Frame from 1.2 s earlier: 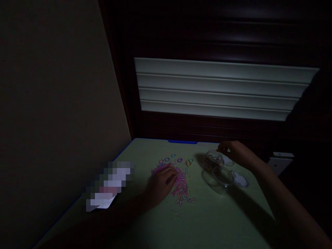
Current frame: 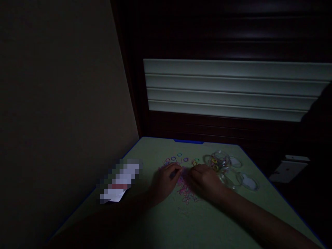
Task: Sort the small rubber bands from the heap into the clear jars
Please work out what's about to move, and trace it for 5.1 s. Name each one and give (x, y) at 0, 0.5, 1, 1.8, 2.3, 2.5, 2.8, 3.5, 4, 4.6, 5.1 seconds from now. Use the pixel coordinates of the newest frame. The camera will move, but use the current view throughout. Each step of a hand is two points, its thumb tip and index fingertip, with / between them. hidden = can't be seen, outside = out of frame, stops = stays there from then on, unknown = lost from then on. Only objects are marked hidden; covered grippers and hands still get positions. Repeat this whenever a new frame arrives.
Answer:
light blue rubber band: hidden hidden hidden hidden (169, 168) (174, 168) (183, 170) (186, 174) (186, 176) (187, 175) (220, 147)
left hand: (181, 172)/(183, 172) (169, 161)/(172, 163) (168, 172)/(169, 174) (166, 177)/(167, 179) (167, 171)/(169, 172) (174, 169)/(175, 169) (181, 173)/(182, 172) (183, 177)/(185, 176) (184, 178)/(185, 177) stops
right hand: (191, 178)/(192, 179) (191, 179)/(189, 179) (191, 181)/(189, 180) (191, 180)/(189, 179) (191, 180)/(189, 179) (192, 180)/(189, 179) (193, 177)/(188, 172) (190, 180)/(186, 174) (192, 180)/(188, 179) (193, 180)/(191, 179) (224, 148)/(221, 149)

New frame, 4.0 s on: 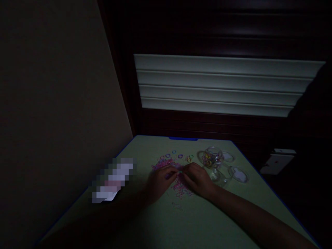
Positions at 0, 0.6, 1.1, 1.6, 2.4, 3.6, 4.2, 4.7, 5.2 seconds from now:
light blue rubber band: (179, 172) (180, 171) (212, 143) (218, 147) hidden hidden hidden hidden hidden
left hand: (177, 174)/(179, 173) (177, 174)/(178, 174) (176, 175)/(178, 175) (176, 174)/(178, 176) (176, 175)/(178, 174) (171, 160)/(173, 159) (173, 164)/(176, 165) (173, 166)/(176, 167) (172, 164)/(175, 164)
right hand: (185, 176)/(182, 175) (186, 176)/(185, 175) (216, 144)/(213, 145) (222, 146)/(220, 149) (214, 152)/(211, 152) (186, 179)/(186, 178) stops

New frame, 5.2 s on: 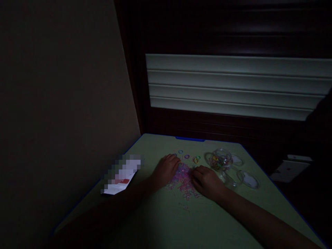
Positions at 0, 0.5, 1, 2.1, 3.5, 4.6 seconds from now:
left hand: (179, 163)/(182, 163) (179, 162)/(182, 162) (178, 164)/(183, 162) (182, 167)/(182, 166) stops
right hand: (193, 179)/(193, 178) (193, 179)/(192, 178) (193, 179)/(193, 179) (194, 179)/(192, 177) (188, 172)/(189, 174) (189, 168)/(186, 169)

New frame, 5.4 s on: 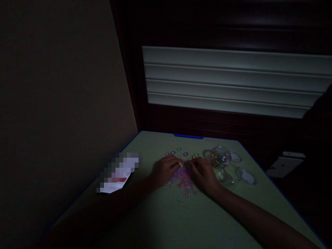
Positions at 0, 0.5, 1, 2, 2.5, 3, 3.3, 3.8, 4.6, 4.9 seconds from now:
yellow rubber band: (181, 165) (182, 165) (183, 168) (188, 165) (187, 167) (192, 164) (202, 151) (228, 144) hidden hidden
left hand: (181, 165)/(184, 163) (182, 165)/(184, 164) (183, 168)/(186, 166) (184, 170)/(187, 168) (184, 170)/(187, 170) (184, 171)/(186, 171) (184, 171)/(186, 171) (183, 171)/(186, 171) (182, 167)/(184, 167) (175, 155)/(176, 156)
right hand: (192, 165)/(190, 165) (186, 177)/(185, 172) (187, 175)/(185, 171) (193, 168)/(190, 167) (190, 170)/(187, 167) (197, 165)/(192, 164) (207, 149)/(202, 147) (232, 140)/(228, 142) (223, 140)/(222, 140) (207, 137)/(204, 138)

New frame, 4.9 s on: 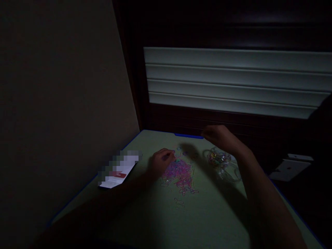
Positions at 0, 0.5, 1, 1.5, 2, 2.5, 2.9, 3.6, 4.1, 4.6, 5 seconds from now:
mint green rubber band: hidden hidden hidden hidden (177, 154) (178, 158) (179, 158) (178, 158) (208, 139) (224, 140) hidden
left hand: (173, 154)/(175, 155) (173, 155)/(174, 156) (178, 163)/(180, 161) (176, 159)/(179, 157) (175, 158)/(177, 156) (176, 161)/(178, 159) stops
right hand: (205, 136)/(202, 137) (203, 138)/(200, 139) (203, 138)/(200, 139) (202, 138)/(200, 140) (195, 142)/(194, 144) (188, 154)/(185, 155) (184, 157)/(180, 157) (184, 158)/(181, 159) (212, 139)/(209, 141) (228, 139)/(225, 141) (227, 137)/(224, 141)

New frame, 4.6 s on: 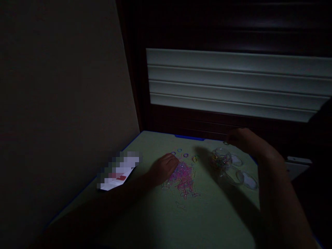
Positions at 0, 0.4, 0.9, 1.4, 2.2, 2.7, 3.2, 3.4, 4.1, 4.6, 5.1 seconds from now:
left hand: (177, 165)/(180, 164) (177, 162)/(179, 163) (170, 153)/(170, 152) (176, 161)/(177, 162) (176, 161)/(176, 161) (175, 161)/(175, 161) (174, 160)/(175, 160) (174, 159)/(176, 161) (173, 160)/(176, 155) (173, 160)/(177, 157) (174, 159)/(179, 158)
right hand: (230, 141)/(227, 143) (230, 139)/(226, 143) (223, 141)/(222, 145) (222, 141)/(222, 145) (221, 141)/(222, 146) (221, 141)/(223, 147) (219, 142)/(218, 145) (219, 142)/(217, 144) (217, 143)/(214, 144) stops

